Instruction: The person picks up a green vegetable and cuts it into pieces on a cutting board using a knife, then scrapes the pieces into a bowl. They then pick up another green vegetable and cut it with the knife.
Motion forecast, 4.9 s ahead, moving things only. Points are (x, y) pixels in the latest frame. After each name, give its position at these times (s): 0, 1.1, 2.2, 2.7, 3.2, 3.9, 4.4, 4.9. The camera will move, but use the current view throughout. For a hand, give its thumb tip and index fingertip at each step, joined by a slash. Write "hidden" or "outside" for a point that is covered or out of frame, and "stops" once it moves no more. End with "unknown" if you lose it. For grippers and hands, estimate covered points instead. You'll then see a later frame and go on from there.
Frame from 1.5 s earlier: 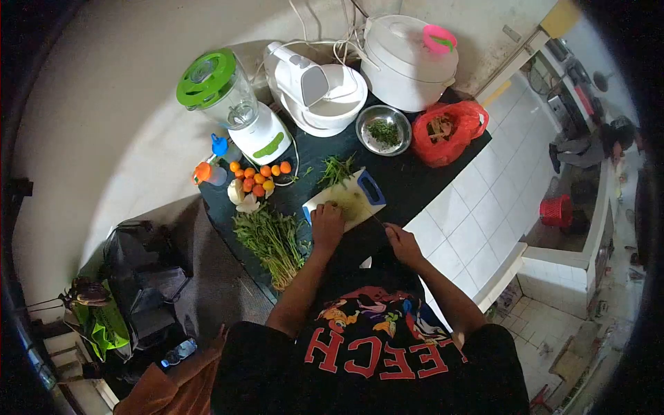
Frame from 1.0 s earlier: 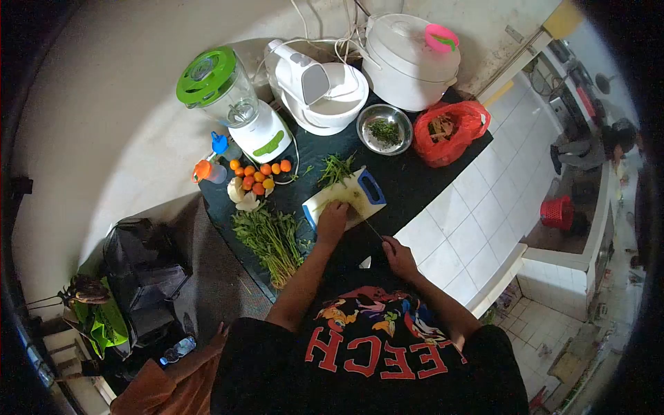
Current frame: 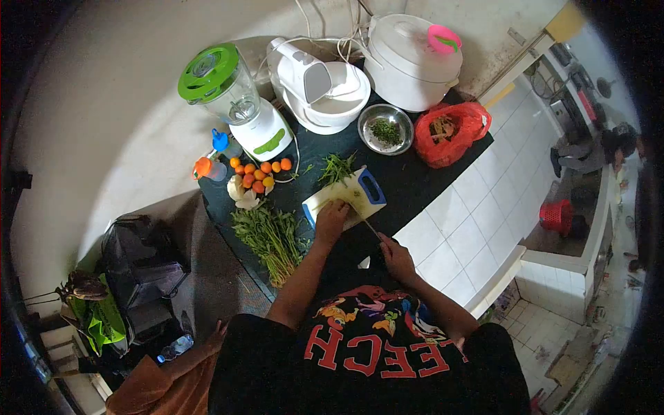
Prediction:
kitchen knife with lavender handle: (368, 225) (356, 218) (354, 214) (353, 216) (351, 213) (350, 209) (349, 210) (348, 213)
right hand: (382, 242)/(381, 233) (371, 237)/(370, 227) (367, 230)/(366, 221) (365, 229)/(365, 221) (364, 229)/(364, 221) (360, 227)/(360, 218) stops

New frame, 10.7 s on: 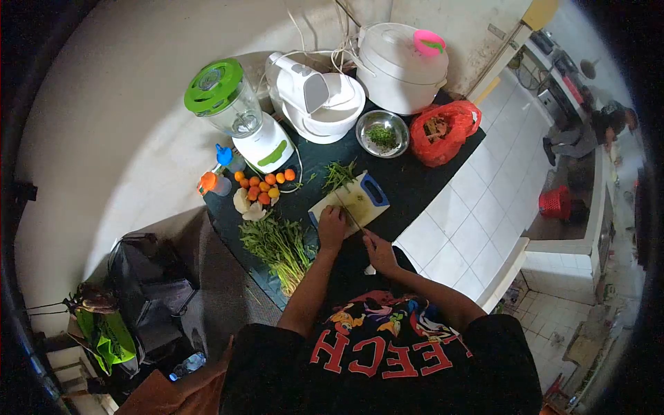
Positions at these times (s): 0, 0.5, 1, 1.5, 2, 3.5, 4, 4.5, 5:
left hand: (343, 210)/(338, 209) (343, 212)/(340, 210) (344, 210)/(341, 209) (341, 209)/(337, 207) (328, 206)/(329, 201) (341, 212)/(342, 207) stops

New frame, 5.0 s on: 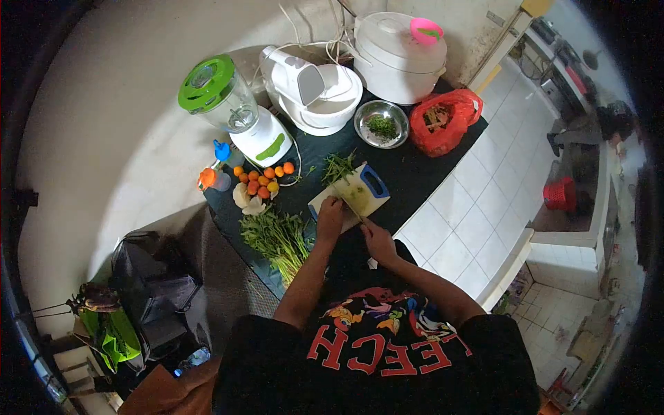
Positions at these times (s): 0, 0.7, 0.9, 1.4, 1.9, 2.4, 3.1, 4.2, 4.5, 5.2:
kitchen knife with lavender handle: (353, 211) (352, 210) (354, 213) (353, 212) (351, 212) (349, 212) (349, 212) (340, 202) (344, 210) (341, 204)

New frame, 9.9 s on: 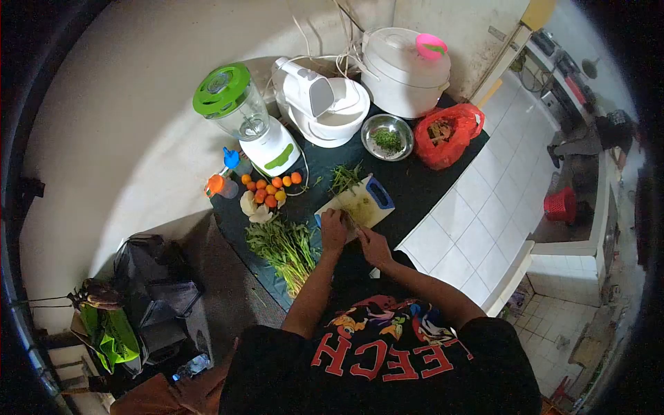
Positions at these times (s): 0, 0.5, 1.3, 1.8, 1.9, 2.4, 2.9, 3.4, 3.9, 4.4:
kitchen knife with lavender handle: (353, 221) (351, 219) (363, 208) (363, 222) (366, 223) (369, 226) (371, 228) (373, 202) (390, 169) (391, 172)
thin green vegetable stalk: hidden hidden hidden hidden hidden (344, 176) (340, 182) (348, 189) (371, 184) (371, 190)
left hand: (343, 214)/(341, 210) (343, 217)/(342, 212) (345, 211)/(345, 208) (353, 222)/(365, 203) (355, 211)/(362, 193) (345, 182)/(343, 183) (340, 182)/(338, 175) (348, 188)/(348, 184) (374, 185)/(375, 179) (377, 188)/(378, 182)
right hand: (359, 229)/(360, 224) (358, 228)/(360, 223) (371, 224)/(373, 217) (378, 236)/(378, 225) (380, 238)/(380, 227) (384, 242)/(384, 231) (386, 243)/(385, 232) (391, 221)/(387, 219) (409, 193)/(386, 197) (412, 200)/(395, 215)

